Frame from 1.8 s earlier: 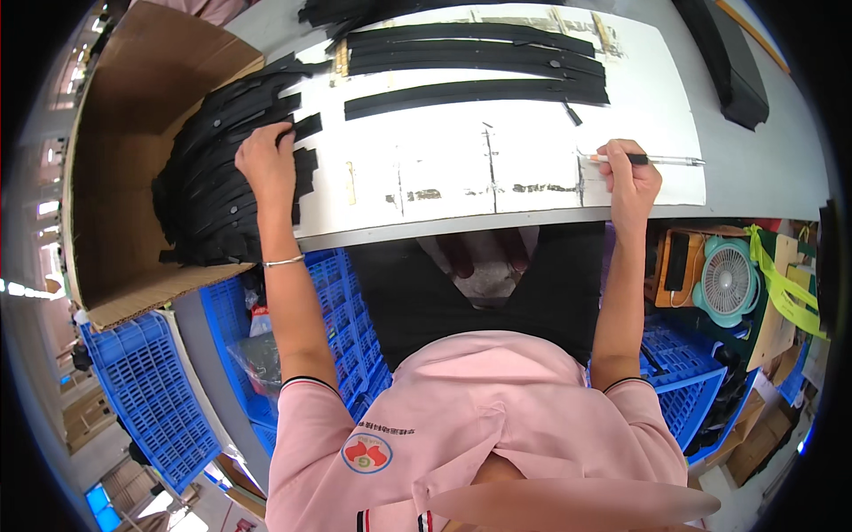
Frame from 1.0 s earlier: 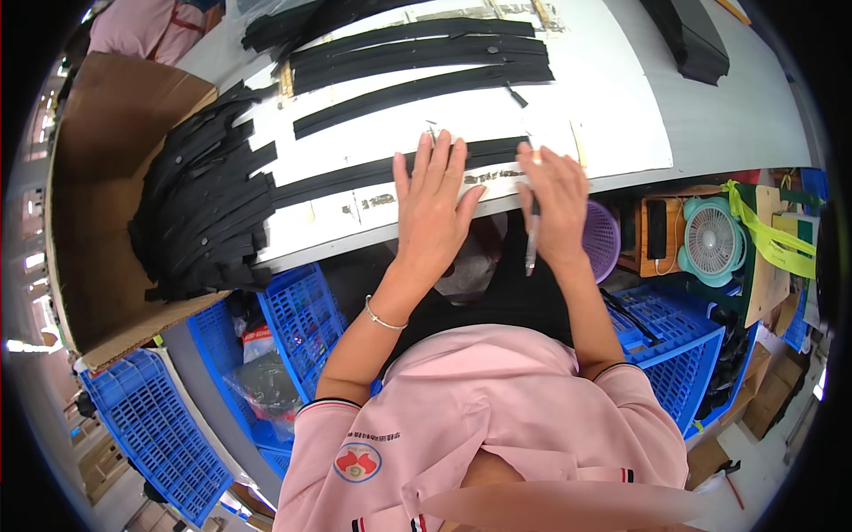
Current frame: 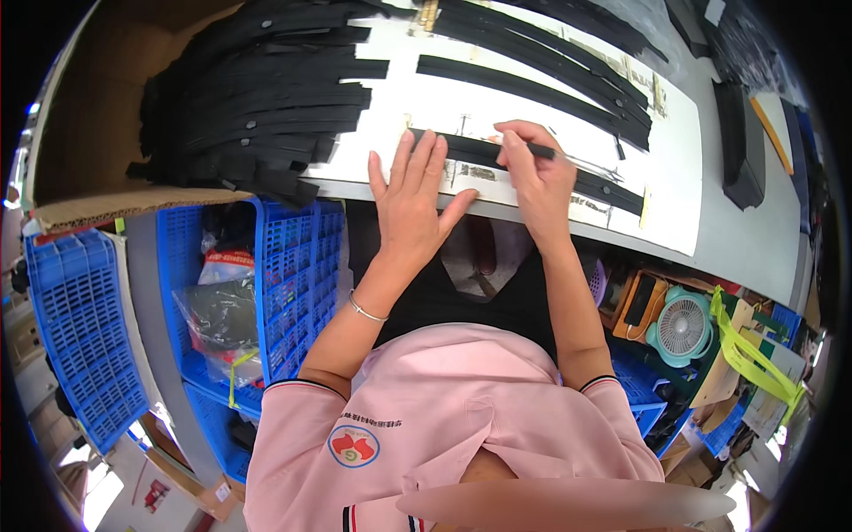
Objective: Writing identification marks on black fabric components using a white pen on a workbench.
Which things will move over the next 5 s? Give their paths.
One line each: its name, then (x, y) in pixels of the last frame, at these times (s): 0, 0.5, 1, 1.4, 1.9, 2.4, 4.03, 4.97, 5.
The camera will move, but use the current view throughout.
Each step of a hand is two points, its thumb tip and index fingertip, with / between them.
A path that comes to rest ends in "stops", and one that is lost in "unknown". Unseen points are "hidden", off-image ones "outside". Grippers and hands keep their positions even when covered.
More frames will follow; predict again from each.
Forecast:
white marking pen with black grip: (549, 154) (514, 141) (513, 146) (603, 173) (594, 173) (589, 172) (654, 198) (637, 190) (635, 189)
right hand: (507, 137)/(497, 138) (471, 134)/(473, 136) (469, 148)/(472, 161) (558, 151)/(550, 156) (561, 155)/(554, 162) (558, 155)/(554, 161) (629, 179)/(616, 184) (613, 181)/(606, 187) (612, 181)/(605, 187)

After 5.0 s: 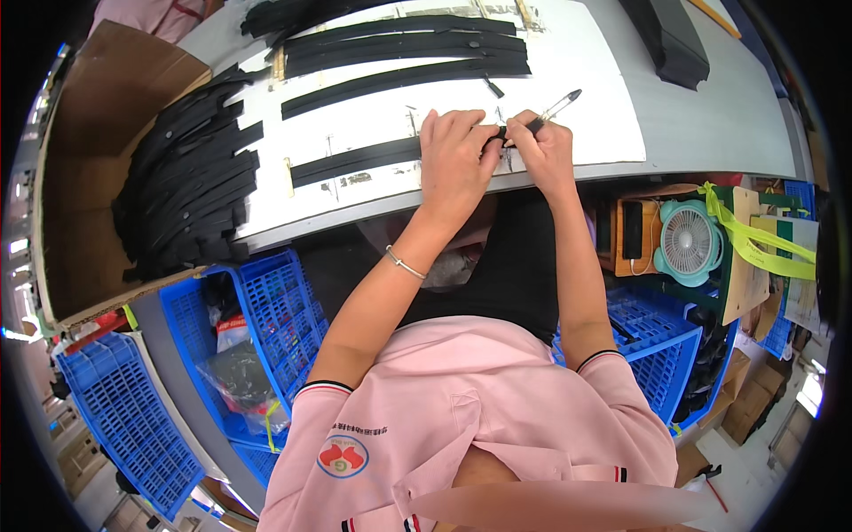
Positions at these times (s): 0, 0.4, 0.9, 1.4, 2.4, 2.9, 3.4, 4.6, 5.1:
white marking pen with black grip: (541, 120) (579, 131) (579, 118) (572, 112) (571, 121) (490, 205) (550, 199) (385, 135) (380, 139)
black zipper strip: (426, 145) (425, 144) (409, 95) stops
black zipper strip: hidden hidden hidden hidden (191, 197) (362, 156) (418, 145) (406, 149) (407, 150)
left hand: (495, 145)/(492, 133) (482, 160)/(477, 127) (355, 172)/(337, 143) (249, 218)/(226, 204) (231, 166)/(225, 162) (452, 169)/(444, 135) (386, 199)/(345, 160) (380, 205)/(335, 170) (380, 205)/(335, 169)
right hand: (510, 123)/(509, 132) (547, 122)/(536, 127) (545, 104)/(533, 112) (538, 101)/(528, 110) (532, 109)/(524, 116) (482, 159)/(482, 134) (549, 157)/(550, 136) (344, 150)/(354, 152) (345, 159)/(352, 164)

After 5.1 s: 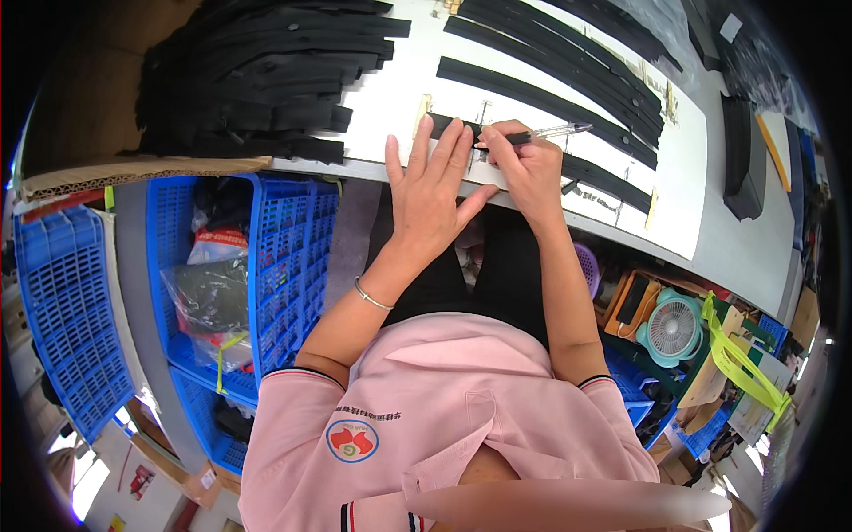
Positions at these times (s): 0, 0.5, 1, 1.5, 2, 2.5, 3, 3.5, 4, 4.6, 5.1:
white marking pen with black grip: (532, 136) (621, 169) (608, 166) (600, 166) (604, 174) (664, 206) (653, 203) (651, 203) (655, 204) (665, 211) (666, 209)
black zipper strip: (546, 158) (545, 159) (543, 160) (545, 160) (543, 161) (540, 160) (545, 163) (543, 163) (543, 163) (555, 106) (556, 103)
left hand: (485, 191)/(466, 134) (483, 191)/(462, 135) (480, 190)/(459, 135) (544, 177)/(550, 155) (542, 171)/(547, 161) (539, 170)/(542, 161) (601, 191)/(607, 182) (601, 191)/(606, 184) (594, 192)/(604, 179) (564, 135)/(567, 104) (341, 53)/(338, 45)
right hand: (489, 133)/(487, 140) (576, 145)/(565, 149) (573, 149)/(571, 162) (568, 149)/(567, 157) (566, 160)/(565, 168) (633, 178)/(625, 179) (630, 181)/(624, 185) (630, 183)/(621, 189) (630, 186)/(620, 194) (648, 186)/(636, 191) (642, 183)/(632, 186)

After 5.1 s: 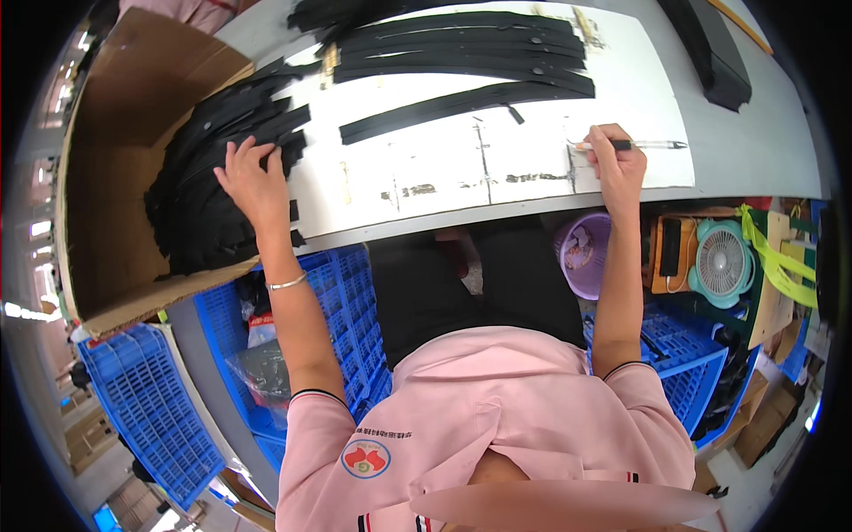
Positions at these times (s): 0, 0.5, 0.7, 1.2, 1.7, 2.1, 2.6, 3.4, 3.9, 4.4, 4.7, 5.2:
white marking pen with black grip: (631, 145) (570, 212) (561, 229) (617, 214) (483, 144) (450, 145) (447, 146) (544, 131) (537, 134) (523, 139) (626, 140) (612, 137)
black zipper strip: (233, 180) (413, 162) (431, 163) (480, 158) (473, 157) (469, 161) (470, 160) (473, 159) (473, 159) (476, 158) (475, 158) (484, 158)
left hand: (276, 153)/(271, 148) (510, 182)/(506, 149) (499, 192)/(481, 147) (417, 209)/(380, 171) (423, 206)/(383, 169) (425, 206)/(385, 168) (425, 206)/(385, 168) (419, 205)/(382, 170) (487, 200)/(471, 159) (482, 199)/(470, 164) (478, 198)/(467, 166) (552, 163)/(552, 150)
right hand: (591, 130)/(584, 139) (541, 169)/(545, 148) (546, 185)/(552, 155) (607, 172)/(609, 152) (428, 148)/(425, 148) (402, 155)/(409, 154) (404, 166)/(412, 170) (498, 132)/(502, 147) (493, 135)/(496, 143) (489, 148)/(492, 155) (579, 131)/(568, 137) (574, 130)/(570, 139)

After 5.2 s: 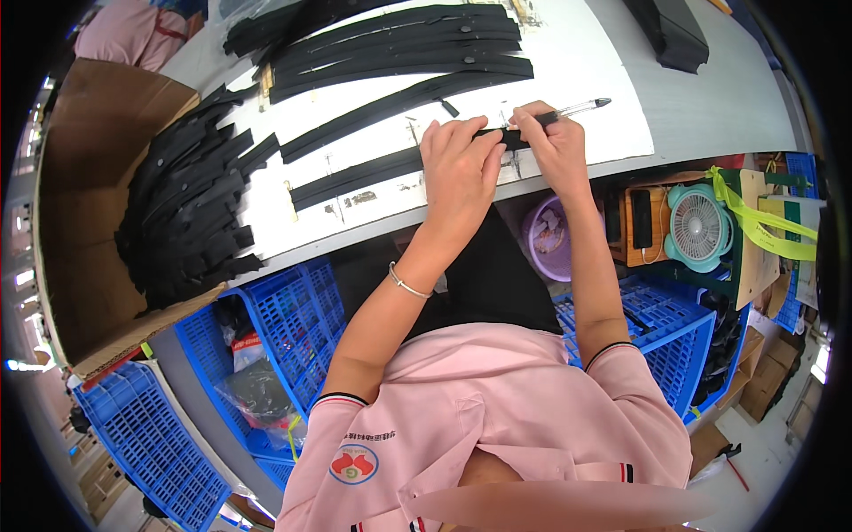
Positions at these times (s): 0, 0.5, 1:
white marking pen with black grip: (559, 114) (556, 117) (583, 121)
left hand: (497, 151)/(496, 137) (499, 149)/(498, 137) (492, 171)/(483, 138)
right hand: (518, 113)/(515, 123) (519, 118)/(517, 131) (540, 118)/(533, 131)

